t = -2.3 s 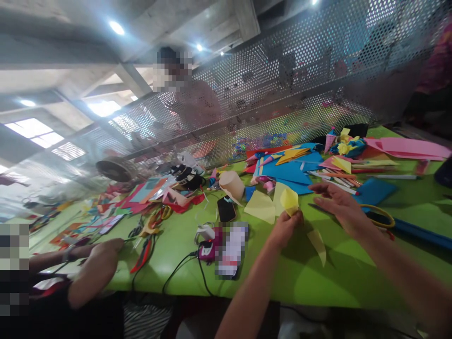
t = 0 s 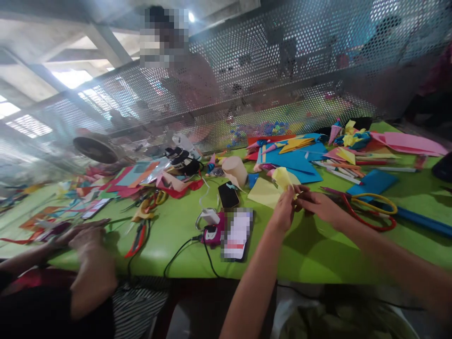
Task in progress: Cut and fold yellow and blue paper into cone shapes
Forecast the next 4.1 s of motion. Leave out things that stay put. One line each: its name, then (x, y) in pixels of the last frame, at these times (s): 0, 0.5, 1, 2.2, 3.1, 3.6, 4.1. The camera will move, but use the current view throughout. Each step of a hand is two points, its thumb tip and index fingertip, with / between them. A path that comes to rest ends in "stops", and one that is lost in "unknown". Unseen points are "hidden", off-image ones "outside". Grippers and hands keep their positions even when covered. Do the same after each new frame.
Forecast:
yellow paper cone piece: (287, 181) (294, 182) (315, 191) (312, 186) (309, 185) (310, 188) (315, 188)
pink hot glue gun: hidden hidden hidden hidden outside outside (444, 210)
left hand: (292, 185)/(300, 194) (303, 190)/(305, 197) (317, 200)/(312, 205) (302, 190)/(303, 184) (307, 195)/(303, 197) (308, 200)/(304, 201) (308, 205)/(308, 201)
right hand: (295, 203)/(296, 207) (302, 207)/(303, 207) (319, 191)/(320, 192) (316, 188)/(314, 181) (425, 192)/(423, 180) unknown

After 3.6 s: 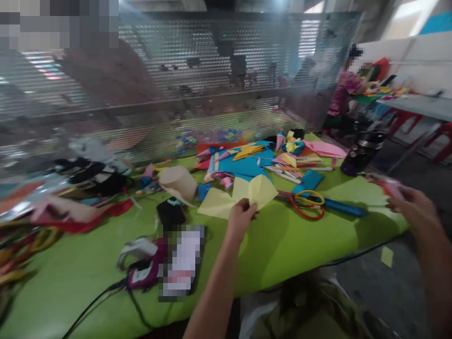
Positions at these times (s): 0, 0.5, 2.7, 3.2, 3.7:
yellow paper cone piece: (261, 192) (265, 192) (267, 215) stops
pink hot glue gun: (362, 196) (344, 196) (318, 216) (304, 217) hidden
left hand: (260, 205)/(256, 207) (260, 209)/(260, 205) (256, 236)/(263, 231) (255, 238)/(269, 236) (260, 238)/(268, 230)

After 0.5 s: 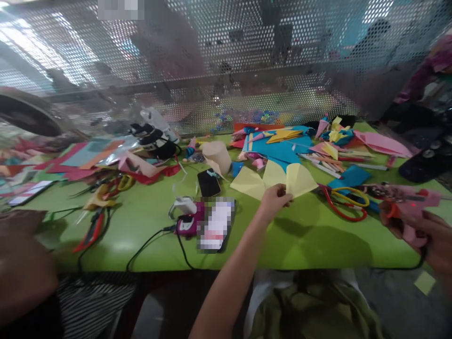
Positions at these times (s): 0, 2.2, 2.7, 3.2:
yellow paper cone piece: (299, 180) (298, 204) stops
pink hot glue gun: (408, 203) (364, 218) (344, 215) hidden
left hand: (291, 196)/(291, 192) (283, 220)/(290, 217) (281, 222)/(296, 224) (287, 224)/(296, 218)
right hand: (397, 217)/(394, 210) (360, 230)/(362, 232) (339, 227)/(339, 233) unknown

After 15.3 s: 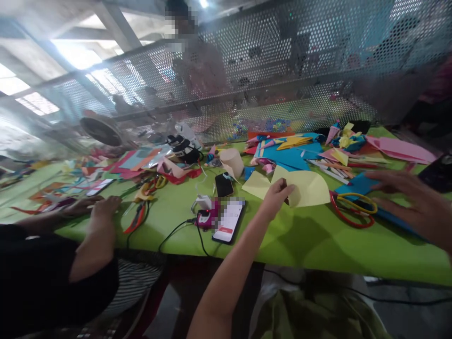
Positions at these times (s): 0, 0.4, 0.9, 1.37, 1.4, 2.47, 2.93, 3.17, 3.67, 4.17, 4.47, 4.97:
left hand: (295, 184)/(285, 191) (291, 179)/(286, 187) (293, 185)/(300, 188) (296, 186)/(301, 194) (296, 187)/(301, 194) (304, 190)/(303, 195) (303, 189)/(304, 195) (303, 189)/(304, 195) (307, 194)/(305, 196) (306, 196)/(305, 197) (308, 198)/(306, 197) (305, 197)/(304, 191)
right hand: (375, 199)/(368, 176) (312, 189)/(312, 186) (315, 191)/(316, 190) (311, 197)/(310, 197) (311, 197)/(309, 197) (311, 191)/(315, 193) (312, 190)/(317, 193) (312, 190)/(317, 193) (313, 190)/(317, 192) (321, 184)/(319, 182) (311, 192)/(312, 191) (318, 186)/(321, 187)

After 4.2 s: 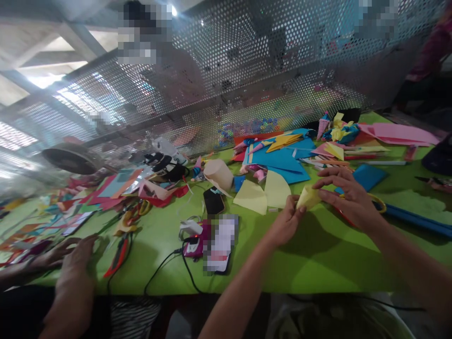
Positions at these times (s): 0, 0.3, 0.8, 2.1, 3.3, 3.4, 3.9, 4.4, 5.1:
yellow paper cone piece: (308, 198) (307, 199) (310, 193) (314, 193) (316, 192) (316, 191) (320, 189) (329, 184) (330, 187)
brown paper sheet: hidden hidden hidden hidden (140, 98) (140, 98) (140, 98) (278, 153) (277, 151)
left hand: (305, 205)/(303, 205) (307, 207)/(305, 205) (303, 206)/(301, 198) (303, 204)/(304, 202) (304, 205)/(307, 202) (304, 205)/(307, 201) (297, 201)/(301, 198) (286, 182)/(291, 162) (283, 176)/(291, 163)
right hand: (319, 191)/(316, 189) (309, 202)/(310, 199) (316, 192)/(320, 193) (308, 198)/(316, 199) (307, 199)/(311, 200) (308, 198)/(311, 198) (316, 192)/(316, 190) (324, 187)/(323, 185) (327, 189)/(324, 188)

